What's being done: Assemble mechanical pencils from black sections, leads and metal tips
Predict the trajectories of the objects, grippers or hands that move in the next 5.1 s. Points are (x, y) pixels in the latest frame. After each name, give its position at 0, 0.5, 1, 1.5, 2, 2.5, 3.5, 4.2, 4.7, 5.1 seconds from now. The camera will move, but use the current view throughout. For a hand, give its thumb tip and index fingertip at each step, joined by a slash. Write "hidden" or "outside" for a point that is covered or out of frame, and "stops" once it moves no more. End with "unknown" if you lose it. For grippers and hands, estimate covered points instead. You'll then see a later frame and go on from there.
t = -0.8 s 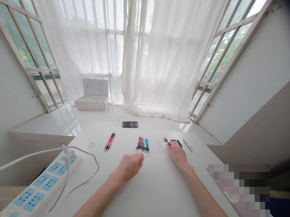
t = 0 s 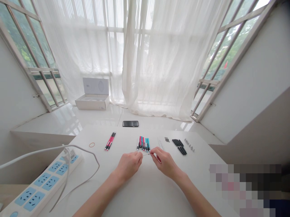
black grip section: hidden hidden hidden (179, 148) (172, 147) (153, 153) (146, 157) (146, 157) stops
small metal spring: (150, 153) (149, 155) (146, 158) (147, 157) (146, 156) (146, 155) hidden hidden hidden hidden
right hand: (154, 156)/(151, 156) (152, 157)/(149, 157) (148, 160)/(148, 160) (179, 148)/(179, 150) (170, 143)/(170, 142) (156, 151)/(155, 150) (151, 156)/(150, 155) (150, 158)/(148, 158) (149, 158)/(149, 163) (149, 158)/(150, 164)

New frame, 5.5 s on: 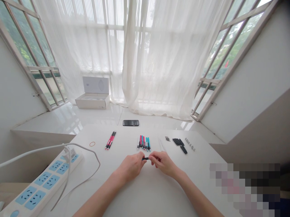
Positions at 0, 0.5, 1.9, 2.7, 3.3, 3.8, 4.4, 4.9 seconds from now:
blue pencil barrel: (142, 159) (143, 158) (143, 157) (144, 158) (141, 158) (142, 156) (118, 134) (107, 136)
black grip section: (146, 159) (147, 158) (148, 156) (149, 156) (148, 156) (149, 155) (123, 129) (111, 133)
silver metal tip: hidden hidden (153, 154) (152, 156) (151, 156) (153, 155) (125, 126) hidden
left hand: (144, 161)/(142, 161) (143, 161)/(142, 161) (143, 160)/(145, 159) (144, 160)/(145, 160) (144, 159)/(144, 158) (144, 158)/(144, 158) (116, 137)/(120, 134) (102, 139)/(104, 138)
right hand: (149, 159)/(149, 162) (151, 156)/(151, 158) (153, 155)/(151, 154) (153, 154)/(154, 161) (152, 154)/(157, 163) (153, 152)/(158, 162) (154, 151)/(151, 151) (153, 154)/(152, 156)

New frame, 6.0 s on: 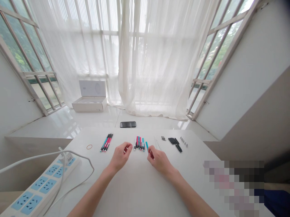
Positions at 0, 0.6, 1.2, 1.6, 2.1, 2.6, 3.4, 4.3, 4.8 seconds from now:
blue pencil barrel: (148, 148) (136, 150) (136, 149) (137, 150) (139, 154) (139, 154) (139, 155) (138, 157) (138, 157)
thin white lead tube: hidden hidden (158, 144) (158, 144) (157, 146) (154, 148) (144, 152) (143, 156) (143, 156)
left hand: (132, 147)/(133, 149) (137, 150)/(138, 152) (136, 151)/(138, 153) (137, 152)/(138, 154) (140, 155)/(142, 155) (140, 155)/(143, 155) (139, 156)/(142, 158) (142, 157)/(144, 160) (142, 157)/(144, 161)
right hand: (151, 155)/(149, 155) (158, 145)/(159, 148) (161, 148)/(162, 152) (162, 149)/(162, 152) (153, 148)/(155, 148) (149, 151)/(150, 151) (147, 151)/(145, 152) (145, 154)/(143, 157) (146, 154)/(143, 156)

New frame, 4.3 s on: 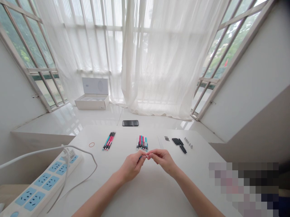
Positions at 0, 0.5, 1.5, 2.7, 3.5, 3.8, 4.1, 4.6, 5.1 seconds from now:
thin white lead tube: (146, 156) (146, 156) (147, 154) (147, 150) (148, 154) (146, 153) (146, 154) (146, 155) (147, 156)
small metal spring: hidden hidden hidden hidden (165, 142) (152, 153) (150, 153) (146, 157) (147, 156)
left hand: (145, 157)/(147, 160) (145, 157)/(147, 161) (145, 159)/(149, 156) (143, 155)/(145, 157) (143, 157)/(144, 159) (141, 155)/(141, 158) (141, 156)/(141, 158) (144, 159)/(145, 161) (142, 159)/(142, 161)
right hand: (149, 154)/(146, 157) (149, 154)/(147, 156) (149, 153)/(145, 156) (174, 140)/(173, 141) (166, 144)/(165, 145) (155, 154)/(153, 155) (154, 154)/(152, 156) (147, 158)/(146, 159) (174, 143)/(174, 146)

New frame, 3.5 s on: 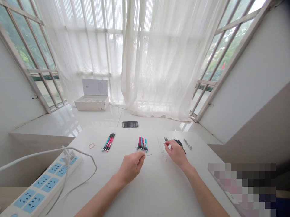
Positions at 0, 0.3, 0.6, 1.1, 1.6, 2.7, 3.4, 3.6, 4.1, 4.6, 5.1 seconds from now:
black grip section: hidden hidden hidden hidden hidden (155, 151) (147, 156) (146, 158) (147, 160) stops
small metal spring: (164, 143) (152, 154) (150, 154) (146, 158) (148, 157) (146, 154) hidden hidden hidden hidden hidden
left hand: (143, 158)/(144, 160) (141, 157)/(141, 159) (141, 157)/(141, 159) (144, 161)/(145, 162) (142, 160)/(142, 162) (141, 157)/(140, 160) (142, 161)/(145, 158) (144, 163)/(144, 160) stops
right hand: (166, 145)/(165, 146) (155, 155)/(153, 156) (154, 155)/(152, 157) (147, 160)/(146, 160) (174, 144)/(174, 147) (159, 152)/(159, 151) (151, 158)/(151, 157) (150, 159)/(150, 159) (150, 158)/(153, 166) (149, 159)/(151, 167) (148, 161)/(149, 165)

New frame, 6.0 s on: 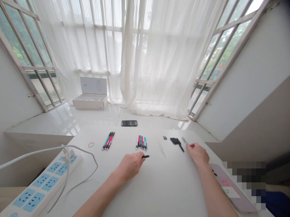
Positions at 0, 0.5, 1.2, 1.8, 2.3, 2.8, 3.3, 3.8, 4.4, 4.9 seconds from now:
blue pencil barrel: (141, 157) (141, 156) (141, 156) (142, 157) (140, 157) (142, 156) (140, 157) (130, 145) (98, 137) (105, 136)
black grip section: (146, 157) (146, 155) (145, 155) (147, 156) (146, 156) (147, 155) (147, 156) (136, 143) (101, 132) (108, 133)
silver metal tip: (187, 143) (174, 139) (150, 154) (150, 156) (149, 156) (151, 155) (150, 155) (140, 142) (103, 128) hidden
left hand: (143, 159)/(142, 161) (142, 159)/(143, 158) (142, 159)/(142, 158) (143, 159)/(145, 160) (142, 159)/(143, 157) (142, 157)/(143, 159) (143, 159)/(141, 160) (131, 146)/(134, 145) (97, 139)/(99, 134) (104, 139)/(106, 138)
right hand: (187, 145)/(190, 148) (175, 139)/(174, 140) (151, 155)/(151, 155) (151, 155)/(152, 160) (151, 155)/(152, 162) (152, 154)/(153, 161) (152, 154)/(154, 161) (157, 148)/(157, 153) (157, 148)/(158, 154) (158, 149)/(159, 154)

